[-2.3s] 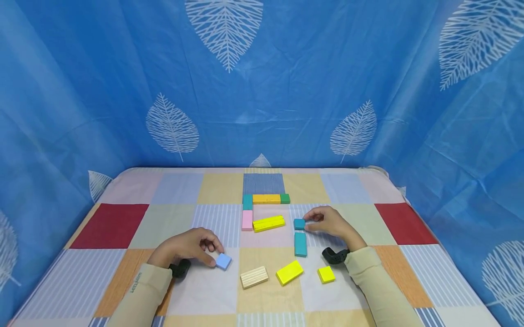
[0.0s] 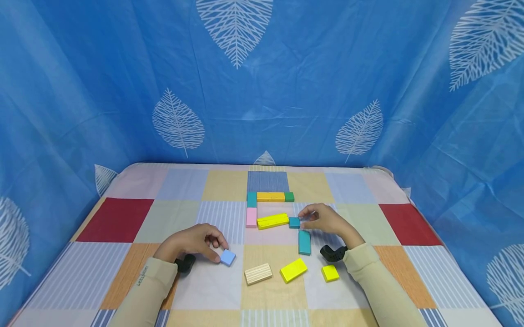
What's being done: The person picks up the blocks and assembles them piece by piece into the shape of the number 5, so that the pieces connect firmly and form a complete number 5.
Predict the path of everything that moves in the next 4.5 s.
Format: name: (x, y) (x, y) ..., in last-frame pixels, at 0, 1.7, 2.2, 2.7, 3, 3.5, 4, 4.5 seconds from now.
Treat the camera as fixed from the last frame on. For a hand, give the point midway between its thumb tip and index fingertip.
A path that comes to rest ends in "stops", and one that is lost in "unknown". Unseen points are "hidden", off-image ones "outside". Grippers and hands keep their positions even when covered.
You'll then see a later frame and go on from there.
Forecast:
right hand: (302, 224) (313, 246) (312, 246) (309, 246) (307, 245) stops

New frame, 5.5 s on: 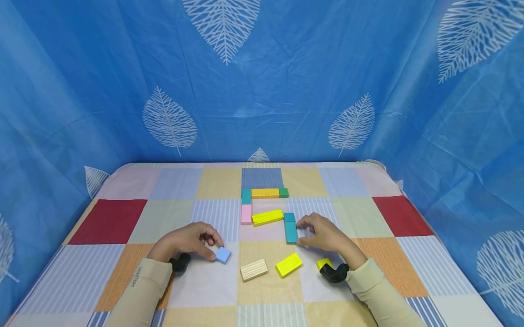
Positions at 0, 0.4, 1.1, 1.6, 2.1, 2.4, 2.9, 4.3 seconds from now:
wide yellow rectangular block: (289, 264) (289, 264) (289, 264) (289, 264) (289, 264) (288, 265) (289, 264) (289, 253)
right hand: (299, 238) (299, 237) (300, 235) (297, 241) (293, 255) (293, 261) (291, 267) (289, 256)

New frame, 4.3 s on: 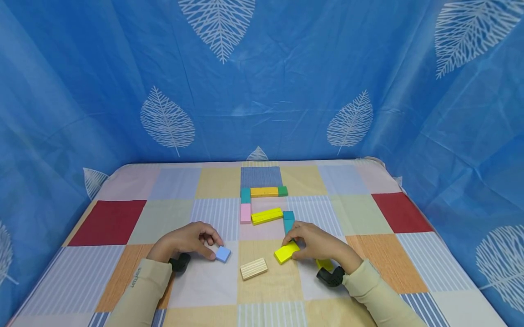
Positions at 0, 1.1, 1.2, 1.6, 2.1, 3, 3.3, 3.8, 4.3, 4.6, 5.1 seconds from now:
natural wood rectangular block: (254, 268) (254, 268) (254, 268) (254, 268) (252, 268) (256, 263) (257, 262) (260, 260) stops
right hand: (289, 254) (280, 253) (278, 253) (268, 253) (258, 262) (263, 266) (264, 264) (266, 262) (268, 262) (268, 261) (276, 244)

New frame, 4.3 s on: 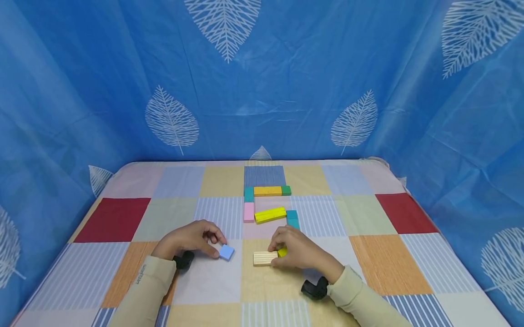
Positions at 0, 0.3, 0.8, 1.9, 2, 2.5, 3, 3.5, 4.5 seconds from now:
light blue square block: (227, 253) (227, 253) (227, 253) (227, 253) (227, 253) (226, 253) (230, 252) (234, 251) (244, 257)
left hand: (223, 253) (223, 253) (223, 253) (224, 254) (223, 253) (223, 253) (227, 253) (230, 252) (240, 259)
right hand: (272, 261) (272, 261) (280, 244) (323, 253) (325, 256) (327, 265) (326, 262) stops

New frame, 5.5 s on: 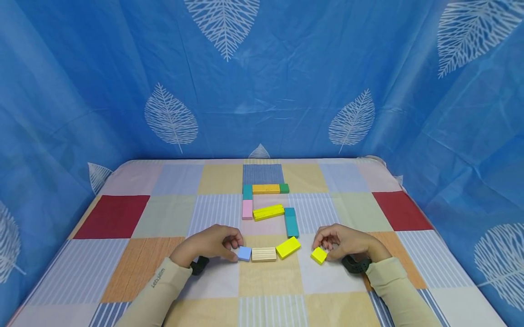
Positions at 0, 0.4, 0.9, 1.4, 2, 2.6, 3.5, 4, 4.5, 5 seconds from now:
small yellow square block: (319, 255) (314, 253) (303, 246) (287, 239) (270, 236) (257, 234) (251, 237) stops
right hand: (322, 256) (319, 254) (309, 247) (292, 241) (274, 238) (260, 235) (262, 231) (277, 229) (290, 234) (298, 242)

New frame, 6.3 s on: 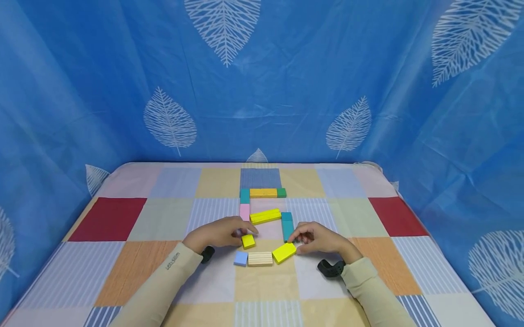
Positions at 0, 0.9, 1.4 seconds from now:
small yellow square block: (248, 241) (233, 242) (231, 246)
left hand: (250, 241) (233, 244) (232, 248)

